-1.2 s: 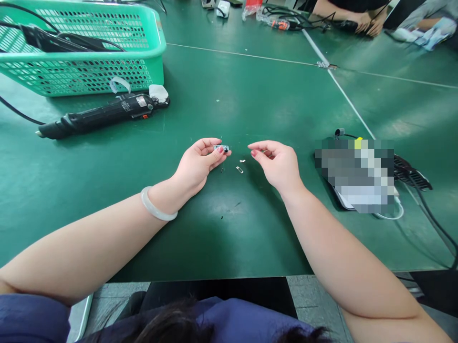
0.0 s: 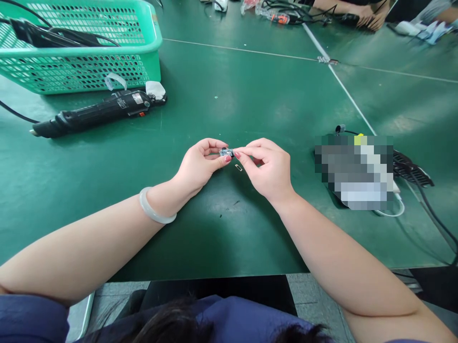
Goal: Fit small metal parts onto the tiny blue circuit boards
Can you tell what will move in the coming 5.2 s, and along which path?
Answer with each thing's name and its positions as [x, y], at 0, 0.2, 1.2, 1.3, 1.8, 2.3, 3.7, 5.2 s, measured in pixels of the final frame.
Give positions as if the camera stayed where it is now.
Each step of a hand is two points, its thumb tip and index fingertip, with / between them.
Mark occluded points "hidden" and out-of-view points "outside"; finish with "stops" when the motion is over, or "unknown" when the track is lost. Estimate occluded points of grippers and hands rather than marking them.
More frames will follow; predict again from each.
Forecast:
tiny blue circuit board: [226, 152] [216, 144] [229, 158] [228, 158] [224, 151] [228, 151] [231, 156] [227, 151]
tiny black part: hidden hidden hidden hidden [238, 179] hidden [237, 155] [233, 152]
left hand: [232, 157]/[225, 148] [224, 146]/[215, 140] [237, 166]/[226, 155] [237, 165]/[226, 155] [232, 154]/[222, 148] [233, 149]/[226, 149] [240, 159]/[227, 153] [235, 154]/[223, 149]
right hand: [238, 153]/[232, 155] [229, 164]/[225, 162] [238, 155]/[238, 161] [239, 155]/[238, 160] [243, 162]/[240, 163] [241, 165]/[238, 169] [242, 153]/[240, 158] [253, 164]/[250, 167]

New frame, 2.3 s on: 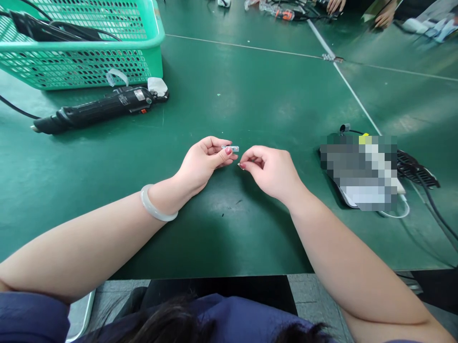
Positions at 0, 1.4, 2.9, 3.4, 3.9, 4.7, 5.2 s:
tiny blue circuit board: [231, 150] [234, 154] [230, 149] [232, 156] [234, 161] [235, 159] [232, 158]
left hand: [236, 147]/[229, 147] [243, 158]/[230, 151] [238, 152]/[226, 147] [238, 163]/[229, 153] [242, 170]/[233, 159] [240, 166]/[233, 156] [239, 166]/[232, 155]
right hand: [244, 164]/[241, 167] [246, 151]/[243, 156] [255, 163]/[253, 166] [255, 157]/[252, 162] [249, 156]/[242, 162] [245, 160]/[240, 153] [243, 160]/[237, 157]

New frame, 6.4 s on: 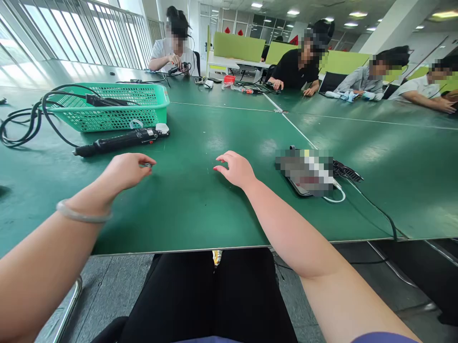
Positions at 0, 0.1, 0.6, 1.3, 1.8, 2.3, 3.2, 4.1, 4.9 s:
tiny blue circuit board: [146, 166] [131, 170] [129, 175] [175, 169] [206, 165] [206, 167] [211, 166] stops
left hand: [154, 170]/[155, 167] [140, 172]/[140, 171] [134, 177]/[133, 175] [210, 158]/[214, 159] [208, 162]/[210, 159] [209, 173]/[211, 163] [215, 172]/[218, 161] stops
right hand: [215, 167]/[216, 162] [215, 167]/[216, 162] [214, 168]/[215, 164] [217, 173]/[215, 173] [217, 175]/[216, 177] [216, 174]/[215, 174] [211, 164]/[216, 170] stops

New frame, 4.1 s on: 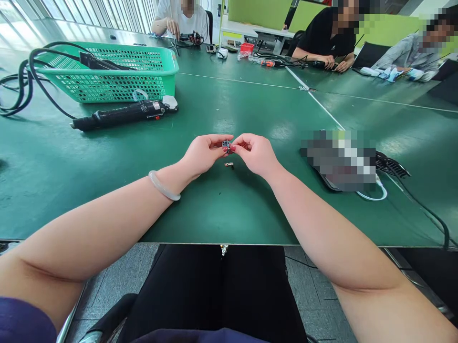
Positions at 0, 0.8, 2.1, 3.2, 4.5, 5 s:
tiny blue circuit board: [226, 146] [228, 146] [220, 145] [226, 151] [224, 155] [224, 154]
small slotted metal clip: [229, 165] [229, 165] [229, 165] [237, 149] hidden hidden
left hand: [231, 150]/[233, 139] [230, 154]/[234, 138] [224, 152]/[227, 141] [228, 152]/[230, 143] [229, 163]/[226, 155] [231, 163]/[226, 157]

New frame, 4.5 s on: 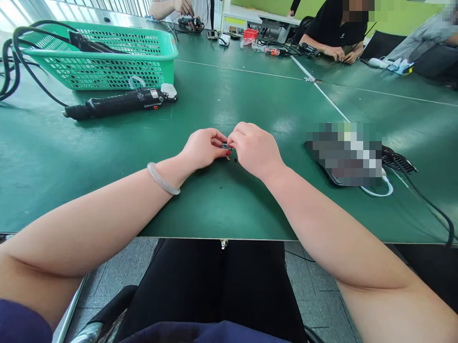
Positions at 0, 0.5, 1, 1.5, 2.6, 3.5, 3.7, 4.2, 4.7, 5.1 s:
tiny metal contact piece: [228, 159] [228, 159] [228, 159] hidden [230, 158] [233, 147] [234, 144] [235, 142] hidden hidden
left hand: [231, 156]/[228, 147] [233, 156]/[227, 150] [229, 143]/[223, 137] [227, 142]/[223, 137] [228, 143]/[223, 138] [228, 142]/[222, 137] [231, 146]/[224, 139] [235, 146]/[236, 144] [236, 148]/[239, 147] [231, 145]/[234, 142]
right hand: [237, 140]/[232, 147] [235, 141]/[233, 149] [235, 148]/[232, 149] [231, 154]/[231, 160] [234, 152]/[231, 158] [233, 149]/[233, 155] [239, 142]/[237, 148] [242, 137]/[240, 144] [239, 139]/[236, 147] [244, 136]/[238, 141]

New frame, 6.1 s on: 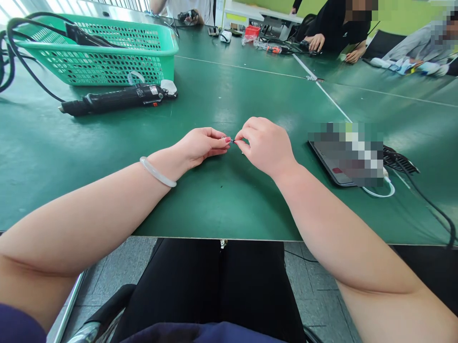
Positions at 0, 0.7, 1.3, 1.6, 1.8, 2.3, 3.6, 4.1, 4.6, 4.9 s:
small slotted metal clip: [243, 154] [244, 153] [247, 140] [246, 139] [242, 141] [245, 149] [233, 147] [231, 146] [233, 141] [229, 139]
left hand: [233, 141]/[225, 139] [229, 142]/[226, 138] [230, 142]/[226, 137] [229, 143]/[227, 137] [229, 142]/[227, 137] [230, 143]/[227, 138] [236, 156]/[230, 145] [236, 154]/[230, 142] [232, 151]/[231, 135] [233, 146]/[232, 136]
right hand: [240, 137]/[236, 145] [247, 153]/[248, 151] [254, 140]/[240, 141] [255, 137]/[245, 137] [251, 140]/[241, 140] [245, 146]/[245, 147] [241, 143]/[236, 150] [238, 147]/[234, 141] [237, 145]/[235, 144] [230, 144]/[231, 145]

